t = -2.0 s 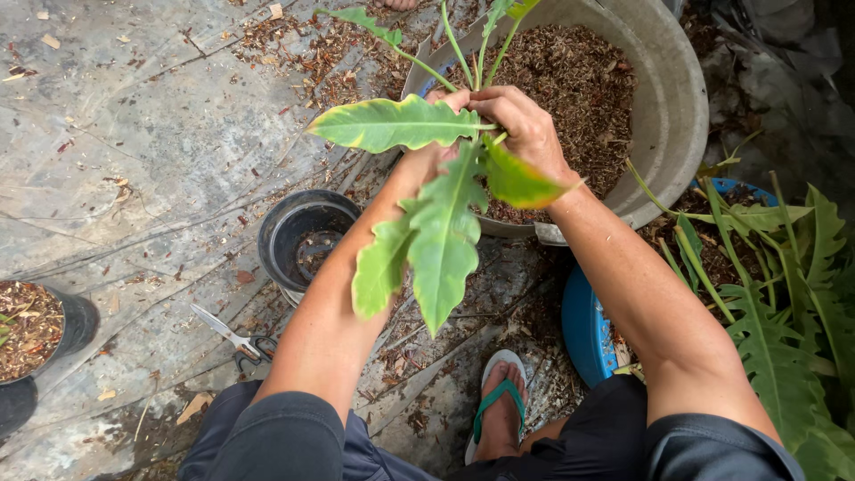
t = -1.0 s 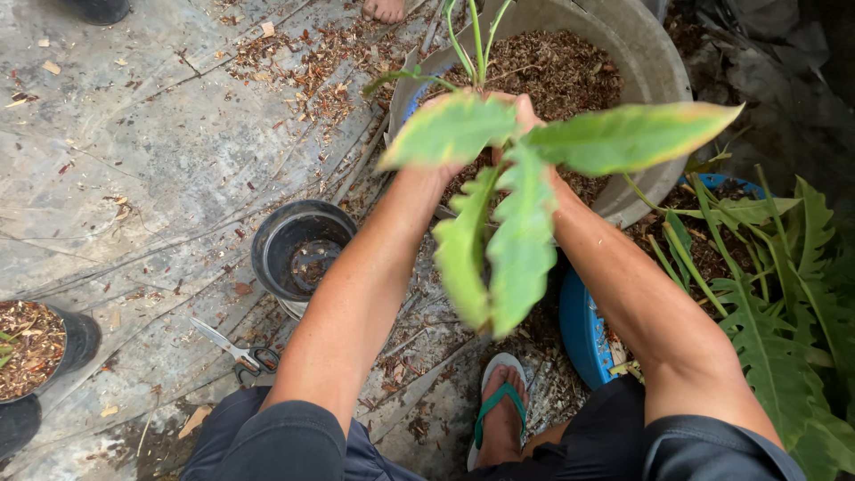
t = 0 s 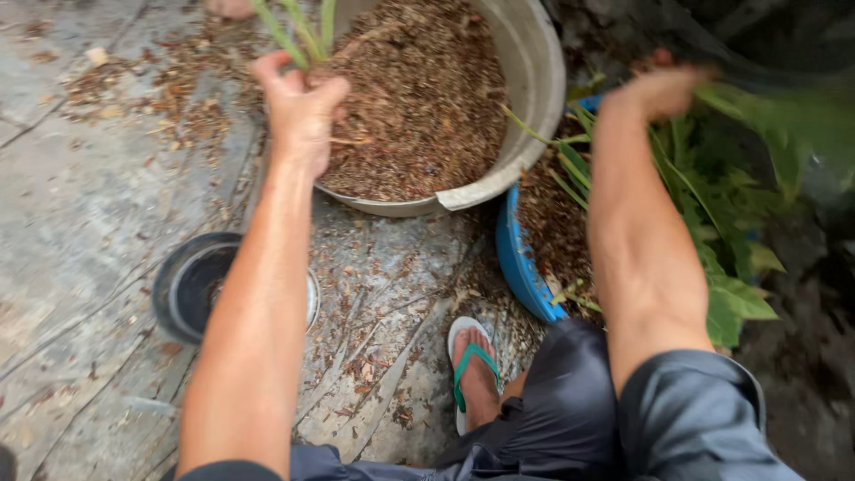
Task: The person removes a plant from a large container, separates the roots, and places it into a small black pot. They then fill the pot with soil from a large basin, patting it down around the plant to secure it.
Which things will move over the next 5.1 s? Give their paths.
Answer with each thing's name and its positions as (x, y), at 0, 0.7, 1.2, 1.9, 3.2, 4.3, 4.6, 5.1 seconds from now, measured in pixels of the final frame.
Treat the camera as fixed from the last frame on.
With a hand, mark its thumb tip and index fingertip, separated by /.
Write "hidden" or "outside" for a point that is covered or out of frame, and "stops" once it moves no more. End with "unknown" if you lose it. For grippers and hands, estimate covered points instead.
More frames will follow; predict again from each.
philodendron plant with roots: (315, 73) (358, 66) (347, 62) (277, 62) (328, 46) (290, 63) (289, 63) (270, 67)
single serrated leaf with stalk: hidden outside outside (422, 277) (692, 256) stops
left hand: (347, 84)/(293, 48) (362, 81)/(365, 58) (358, 70)/(359, 50) (281, 59)/(293, 52) (342, 54)/(344, 30) (298, 55)/(295, 53) (296, 59)/(293, 58) (270, 63)/(264, 61)
right hand: (748, 59)/(686, 54) (390, 24)/(372, 14) (377, 21)/(378, 24) (340, 130)/(328, 111) (341, 75)/(339, 14) (326, 140)/(318, 98) (345, 131)/(337, 98) (396, 131)/(397, 126)

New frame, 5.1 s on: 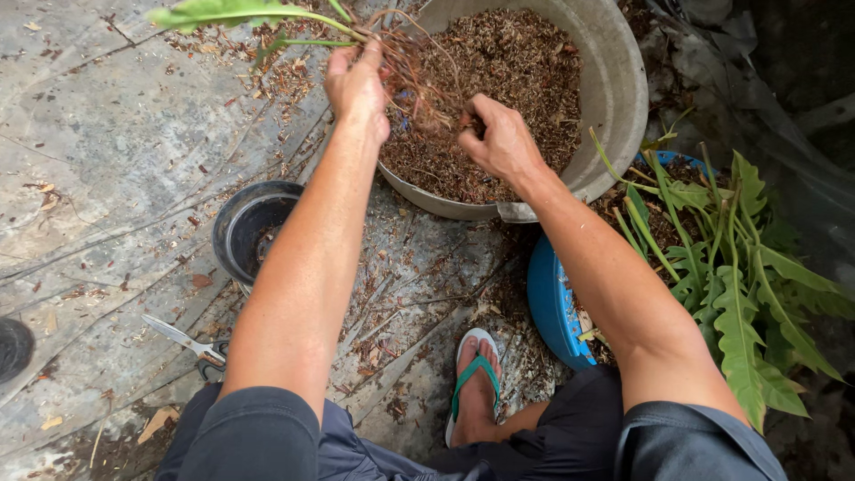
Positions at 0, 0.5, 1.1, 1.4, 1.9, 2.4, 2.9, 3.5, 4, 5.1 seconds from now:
philodendron plant with roots: (374, 43) (394, 45) (415, 53) (408, 51) (439, 65) (432, 66) (378, 46) (418, 63) (429, 72) (407, 63)
left hand: (376, 38)/(370, 35) (402, 40)/(397, 39) (423, 53)/(417, 47) (418, 53)/(412, 47) (446, 71)/(444, 57) (436, 69)/(437, 58) (388, 42)/(388, 35) (435, 63)/(424, 47) (439, 76)/(432, 59) (423, 66)/(413, 54)
right hand: (471, 133)/(472, 128) (476, 116)/(483, 106) (456, 113)/(461, 105) (476, 110)/(478, 115) (455, 87)/(458, 76) (457, 105)/(474, 107) (487, 108)/(495, 110) (443, 96)/(443, 81) (454, 96)/(456, 91) (458, 120)/(459, 114)

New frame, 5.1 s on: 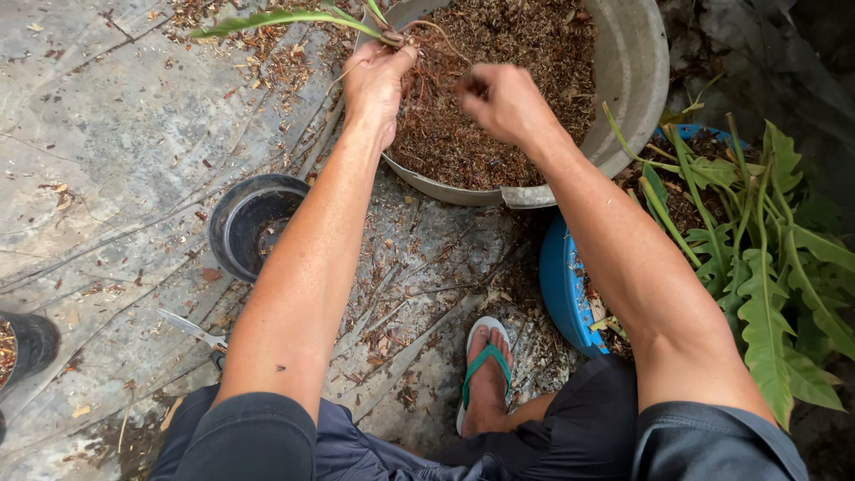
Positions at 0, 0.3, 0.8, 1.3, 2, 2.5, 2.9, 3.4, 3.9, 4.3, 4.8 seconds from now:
philodendron plant with roots: (402, 43) (418, 46) (418, 46) (422, 38) (394, 42) (411, 44) (423, 48) (402, 26) (435, 38) stops
left hand: (419, 45)/(408, 33) (436, 51)/(424, 29) (436, 54)/(428, 30) (433, 33)/(435, 22) (410, 42)/(405, 37) (422, 46)/(415, 46) (434, 48)/(428, 48) (413, 25)/(407, 21) (445, 42)/(437, 26) (441, 35)/(436, 17) (447, 39)/(439, 23)
right hand: (460, 102)/(461, 95) (460, 71)/(453, 55) (442, 91)/(451, 66) (452, 79)/(460, 86) (471, 111)/(480, 101) (441, 87)/(448, 94) (452, 89)/(466, 105) (481, 95)/(491, 84) (456, 75)/(463, 66) (465, 71)/(462, 61) (474, 72)/(487, 83)

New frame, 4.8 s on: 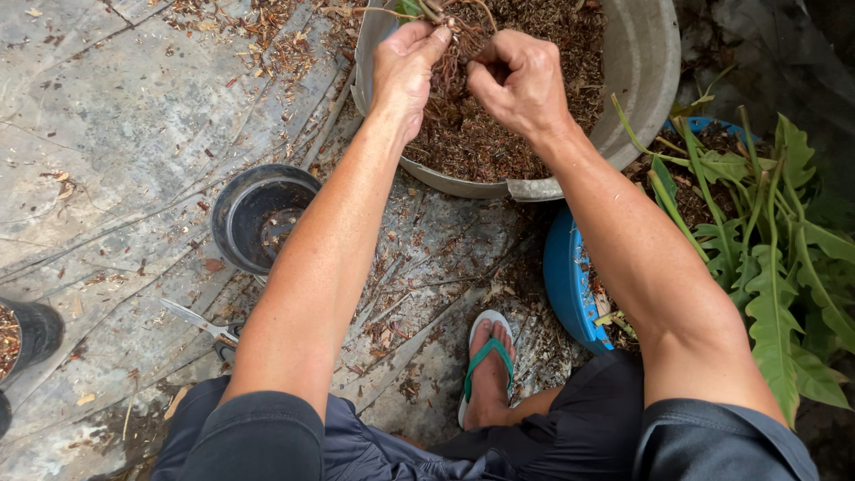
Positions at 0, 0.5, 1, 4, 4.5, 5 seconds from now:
philodendron plant with roots: (442, 23) (436, 28) (440, 29) (354, 15) (278, 61) (244, 101)
left hand: (454, 26)/(446, 9) (450, 39)/(445, 18) (446, 39)/(449, 2) outside unknown
right hand: (481, 60)/(495, 72) (482, 32)/outside (452, 74)/(454, 47) (374, 96)/outside (233, 84)/(243, 62) (267, 193)/(265, 183)

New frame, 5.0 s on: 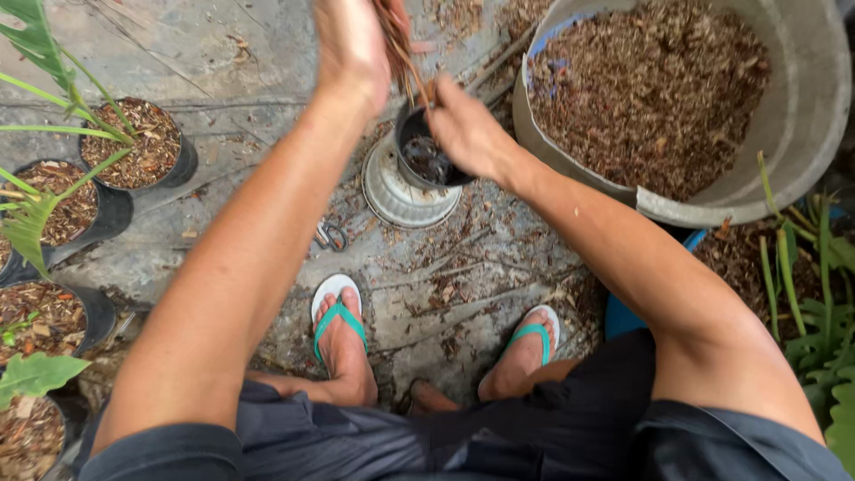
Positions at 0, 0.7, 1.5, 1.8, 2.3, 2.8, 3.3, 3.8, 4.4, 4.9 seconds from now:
philodendron plant with roots: (474, 23) (409, 49) (457, 75) (437, 83) (436, 85) (436, 89) (426, 101) (430, 138) (418, 146) (404, 145)
right hand: (432, 115)/(430, 107) (454, 150)/(455, 119) (429, 174)/(429, 170) (456, 160)/(469, 150) (418, 189)/(422, 163) (415, 182)/(432, 165) (420, 183)/(411, 165) (475, 133)/(473, 103) (463, 182)/(468, 170) (440, 222)/(443, 193)

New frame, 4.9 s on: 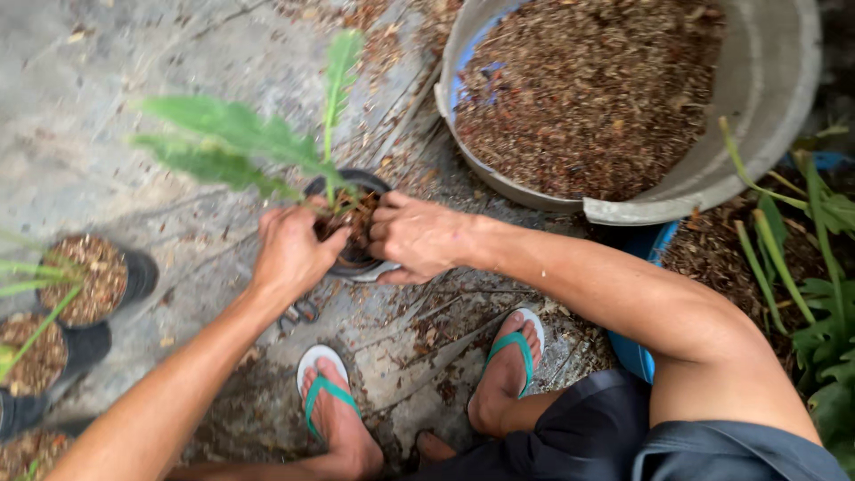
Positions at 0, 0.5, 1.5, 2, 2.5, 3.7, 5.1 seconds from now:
philodendron plant with roots: (335, 212) (327, 229) (301, 267) (302, 267) (307, 263) (299, 279) (298, 293)
small black plastic pot: (350, 223) (346, 227) (333, 252) (333, 253) (339, 250) (329, 259) (322, 275)
left hand: (345, 231)/(332, 213) (339, 248)/(326, 232) (311, 286)/(298, 260) (313, 284)/(300, 257) (319, 278)/(309, 256) (312, 293)/(299, 272) (306, 304)/(297, 285)
right hand: (387, 285)/(384, 252) (519, 156)/(495, 116) (576, 86)/(555, 59) (494, 196)/(478, 172) (546, 72)/(541, 56) (584, 89)/(585, 66) (617, 169)/(569, 157)

